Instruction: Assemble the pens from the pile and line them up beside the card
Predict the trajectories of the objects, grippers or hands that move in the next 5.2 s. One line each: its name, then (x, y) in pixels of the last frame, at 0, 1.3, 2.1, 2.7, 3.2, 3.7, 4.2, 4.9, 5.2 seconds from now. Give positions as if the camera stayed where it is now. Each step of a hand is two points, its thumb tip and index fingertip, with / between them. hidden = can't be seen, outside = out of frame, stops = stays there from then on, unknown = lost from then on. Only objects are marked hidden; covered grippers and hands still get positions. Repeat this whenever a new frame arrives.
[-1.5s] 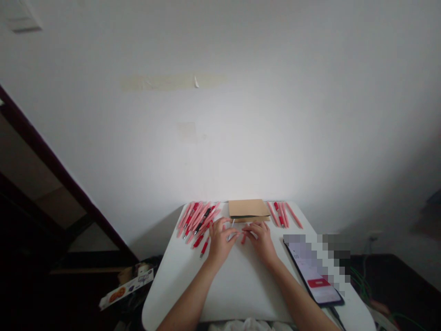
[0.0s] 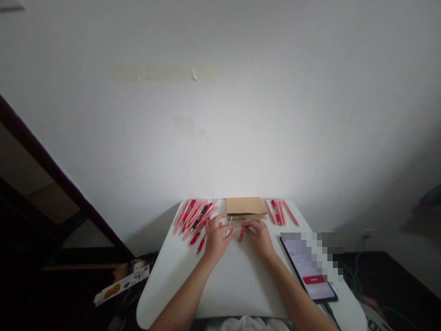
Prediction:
pink pen barrel: (242, 234) (242, 234) (242, 235) (242, 234) (245, 230) (244, 228) (243, 229) (244, 229) (252, 223)
thin white pen refill: (229, 222) (242, 224) (242, 223) (242, 226) (242, 228) (248, 236) hidden hidden hidden
right hand: (245, 226)/(242, 227) (246, 225)/(243, 226) (241, 227)/(239, 227) (247, 231)/(241, 227) (247, 229)/(243, 229) (248, 228)/(245, 228) (246, 229)/(243, 229) (246, 229)/(242, 227) (251, 224)/(249, 221)

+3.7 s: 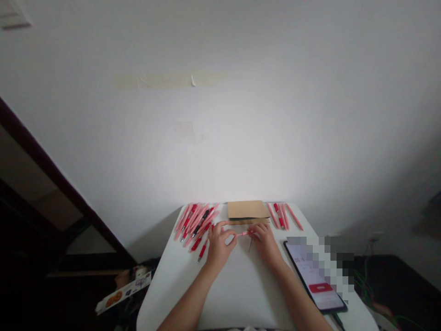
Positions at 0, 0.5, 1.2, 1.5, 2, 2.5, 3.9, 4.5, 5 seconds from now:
pink pen barrel: (247, 233) (246, 234) (246, 234) (255, 227) (259, 223) (258, 221) (259, 226) (251, 234) (250, 234)
thin white pen refill: (250, 241) hidden hidden hidden hidden hidden (238, 236) (237, 232) (239, 232)
left hand: (234, 236)/(236, 236) (237, 237)/(239, 236) (238, 238)/(237, 235) (236, 238)/(235, 234) (241, 244)/(243, 239) (259, 259)/(254, 249) (231, 240)/(233, 241) (229, 237)/(231, 238) (230, 236)/(232, 237)
right hand: (250, 232)/(247, 233) (248, 234)/(245, 234) (248, 234)/(244, 232) (254, 228)/(251, 226) (259, 224)/(256, 223) (261, 220)/(258, 221) (256, 226)/(253, 224) (252, 234)/(246, 231) (253, 233)/(247, 227)

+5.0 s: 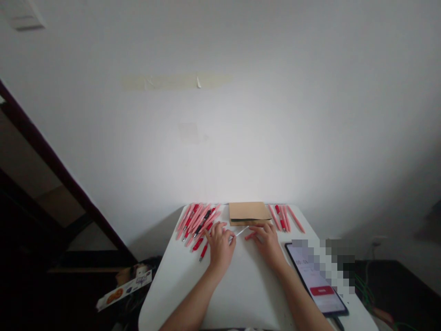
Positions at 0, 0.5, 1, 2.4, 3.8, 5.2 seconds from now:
thin white pen refill: (240, 233) (242, 239) (243, 235) (249, 229) (243, 232) (249, 230)
left hand: (232, 237)/(234, 237) (238, 239)/(239, 239) (237, 238)/(239, 236) (224, 236)/(227, 235) (230, 234)/(232, 234) (229, 233)/(227, 228)

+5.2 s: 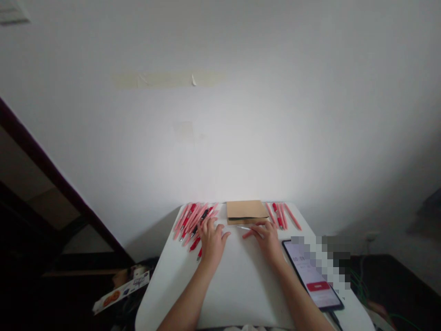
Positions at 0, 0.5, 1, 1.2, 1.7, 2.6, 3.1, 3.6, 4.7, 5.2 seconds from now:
pink pen grip section: hidden (220, 229) (225, 231) (227, 231) (229, 231) (230, 233) (232, 236) (235, 238) stops
left hand: (227, 232)/(224, 227) (221, 230)/(219, 232) (226, 231)/(224, 234) (228, 231)/(226, 232) (230, 231)/(228, 233) (230, 235)/(228, 235) (232, 237)/(232, 237) (235, 236)/(234, 238) stops
right hand: (253, 229)/(249, 229) (254, 227)/(250, 227) (252, 228)/(250, 227) (252, 229)/(249, 228) (251, 230)/(248, 230) (251, 231)/(247, 230) (249, 233)/(246, 231) stops

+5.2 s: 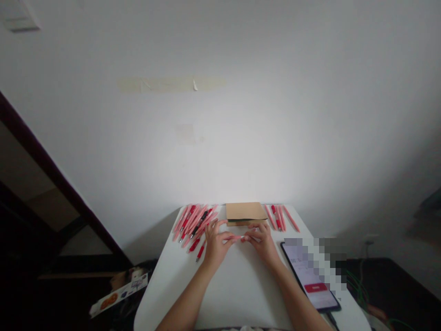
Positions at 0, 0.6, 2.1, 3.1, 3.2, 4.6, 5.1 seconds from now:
pink pen barrel: (248, 239) (248, 238) (254, 227) (242, 234) stops
left hand: (235, 237)/(235, 238) (235, 236)/(234, 237) (226, 233)/(227, 233) (230, 235)/(232, 236) (230, 235)/(231, 236) (232, 236)/(233, 236) (234, 236)/(233, 235)
right hand: (245, 235)/(244, 238) (246, 236)/(244, 237) (259, 227)/(254, 226) (249, 231)/(246, 231) (249, 232)/(245, 231) (246, 234)/(244, 232) (246, 234)/(244, 233)

